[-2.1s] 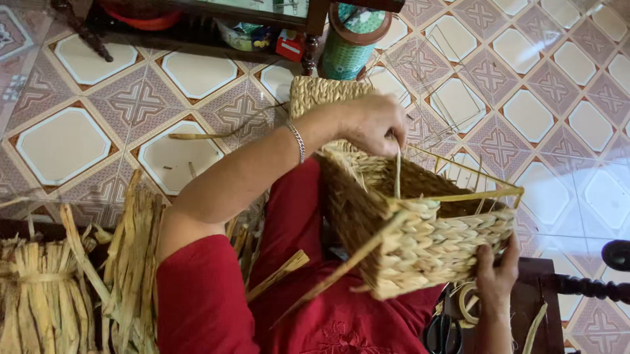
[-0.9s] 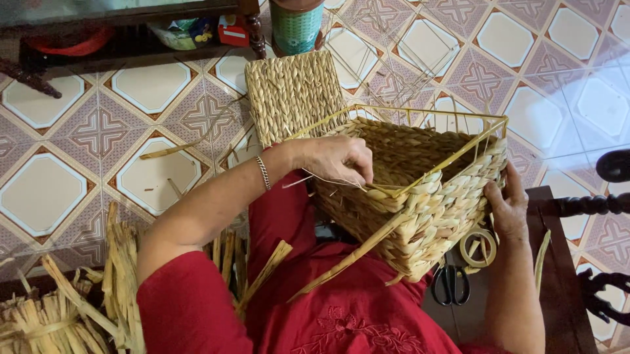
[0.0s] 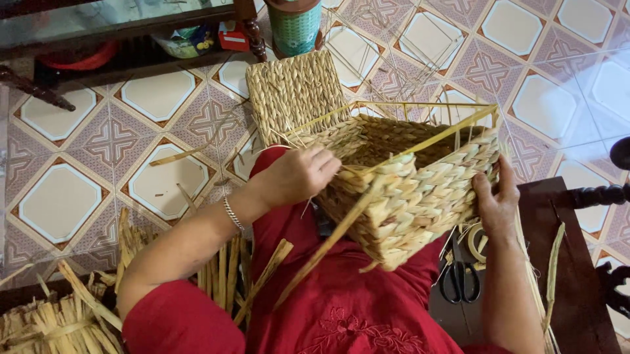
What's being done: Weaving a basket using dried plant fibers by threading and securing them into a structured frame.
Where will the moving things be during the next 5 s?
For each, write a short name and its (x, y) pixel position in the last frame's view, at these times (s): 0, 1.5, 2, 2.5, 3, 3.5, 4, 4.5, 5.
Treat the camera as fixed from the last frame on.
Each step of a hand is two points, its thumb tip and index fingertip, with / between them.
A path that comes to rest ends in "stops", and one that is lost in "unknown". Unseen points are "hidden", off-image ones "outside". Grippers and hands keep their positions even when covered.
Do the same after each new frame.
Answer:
woven rectangular basket: (404, 179) (372, 190) (373, 183) (350, 153) (293, 137) (297, 138) stops
left hand: (331, 169)/(325, 168) (263, 249)/(250, 256) (266, 305)/(263, 308) (292, 215)/(299, 211) (294, 179)/(267, 163) (295, 180)/(265, 160) (300, 182)/(266, 165) stops
right hand: (478, 175)/(497, 152) (333, 175)/(346, 177) (343, 158)/(354, 162) (463, 105)/(439, 125) (403, 167)/(386, 182) (386, 170)/(381, 170) (353, 141)/(355, 143) (362, 137)/(364, 141) (367, 136)/(366, 141)

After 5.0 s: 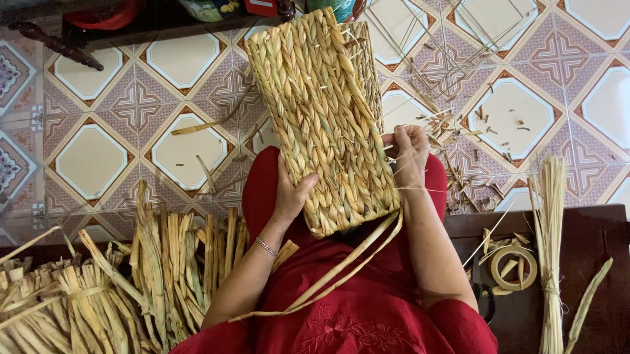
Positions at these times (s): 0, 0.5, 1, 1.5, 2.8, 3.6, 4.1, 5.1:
black-handled scissors: (479, 289) (479, 289) (479, 289) (479, 289) (511, 319) (432, 233) (423, 220) (423, 226)
left hand: (314, 177)/(286, 148) (316, 177)/(278, 156) (313, 174)/(286, 146) (320, 170)/(283, 143) (347, 157)/(344, 144) (377, 220)/(383, 188) stops
right hand: (402, 127)/(400, 132) (381, 118)/(381, 121) (386, 116)/(384, 120) (468, 203)/(459, 202) (503, 331)/(534, 317) (428, 235)/(424, 214) (420, 223)/(423, 205) (415, 229)/(427, 204)

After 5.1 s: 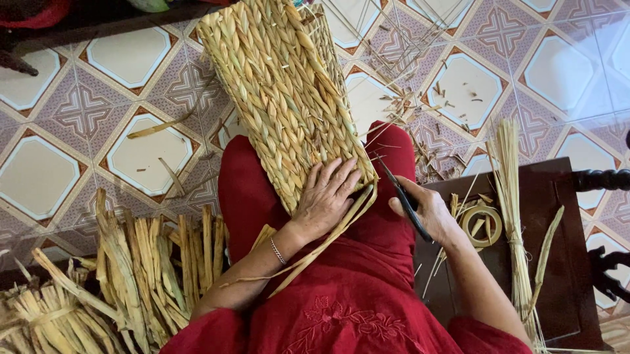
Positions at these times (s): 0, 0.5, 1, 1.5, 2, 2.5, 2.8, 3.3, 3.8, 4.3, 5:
black-handled scissors: (402, 196) (402, 190) (398, 185) (396, 181) (398, 177) (393, 171) (389, 168) (385, 158) (381, 146) (378, 142) (368, 130)
right hand: (392, 201)/(399, 175) (394, 195)/(402, 170) (387, 190)/(397, 165) (385, 188)/(396, 161) (386, 182)/(397, 160) (386, 175)/(389, 164) (382, 174)/(387, 153) (380, 159)/(381, 148) (374, 149)/(373, 138) (369, 144)/(366, 137) (362, 135)/(365, 127)

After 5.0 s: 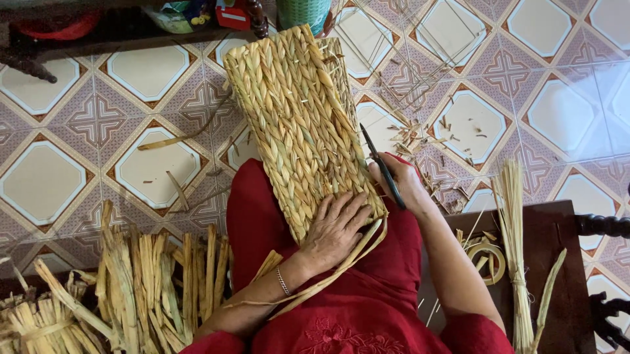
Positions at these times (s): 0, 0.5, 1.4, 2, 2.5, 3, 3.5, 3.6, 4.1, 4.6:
woven rectangular basket: (303, 133) (304, 129) (298, 131) (299, 134) (297, 134) (299, 131) (297, 132) (296, 133) stops
black-handled scissors: (381, 165) (391, 165) (366, 167) (365, 166) (363, 169) (374, 165) (360, 167) (362, 166) (353, 167) (351, 143)
left hand: (360, 235)/(371, 207) (351, 204)/(354, 198) (327, 150)/(328, 149) (331, 152)/(330, 149) (327, 142)/(325, 147) (325, 172)/(326, 159) (319, 155)/(317, 156) (320, 156)/(317, 157) (313, 151)/(311, 154) (246, 118)/(248, 119)
right hand: (372, 167)/(375, 158) (378, 173)/(391, 145) (370, 182)/(361, 152) (369, 179)/(361, 150) (370, 180)/(359, 155) (381, 184)/(372, 151) (366, 184)/(355, 152) (366, 184)/(354, 150) (360, 180)/(350, 152) (358, 164)/(352, 129)

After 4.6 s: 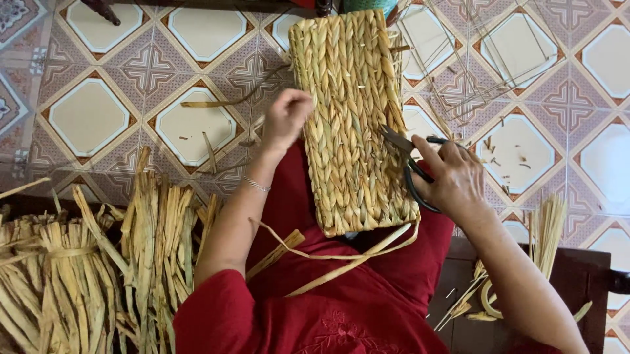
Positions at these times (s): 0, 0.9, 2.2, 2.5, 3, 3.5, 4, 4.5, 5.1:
woven rectangular basket: (352, 123) (347, 126) (356, 138) (354, 135) (353, 135) (351, 135) (360, 132) (357, 139) (361, 133)
black-handled scissors: (411, 152) (363, 116) (415, 147) (410, 150) (419, 140) (410, 130) (415, 124) (412, 114) (433, 105)
left hand: (307, 101)/(309, 103) (341, 95)/(334, 100) (402, 84)/(397, 89) (407, 77)/(403, 83) (412, 71)/(413, 77) (421, 76)/(418, 78) (369, 86)/(367, 83) (357, 129)/(355, 103) (346, 85)/(347, 80)
right hand: (412, 176)/(416, 138) (364, 133)/(366, 98) (408, 150)/(412, 136) (404, 153)/(407, 142) (411, 139)/(416, 123) (401, 127)/(409, 115) (408, 122)/(411, 113) (407, 109)/(402, 112) (427, 99)/(422, 104)

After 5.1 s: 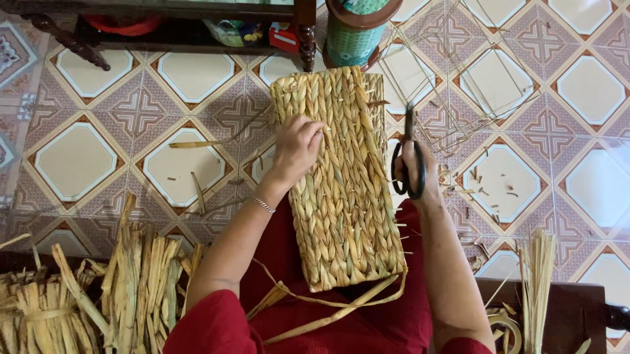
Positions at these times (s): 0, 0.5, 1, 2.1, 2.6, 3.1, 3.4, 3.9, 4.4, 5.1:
black-handled scissors: (408, 149) (393, 116) (396, 112) (392, 155) (390, 152) (394, 143) (392, 139) (402, 139) (386, 140) (384, 146)
left hand: (323, 133)/(323, 128) (322, 137)/(321, 134) (322, 136)/(323, 130) (322, 137)/(328, 134) (323, 138)/(329, 134) (324, 137)/(329, 132) (331, 126)/(329, 124) (349, 94)/(349, 97) (368, 93)/(361, 101) (369, 94)/(361, 103)
right hand: (401, 145)/(398, 148) (372, 118)/(388, 104) (375, 116)/(395, 102) (385, 150)/(381, 150) (383, 147)/(383, 160) (375, 148)/(393, 121) (374, 149)/(389, 121) (386, 149)/(404, 121) (367, 151)/(387, 119) (368, 150)/(379, 133)

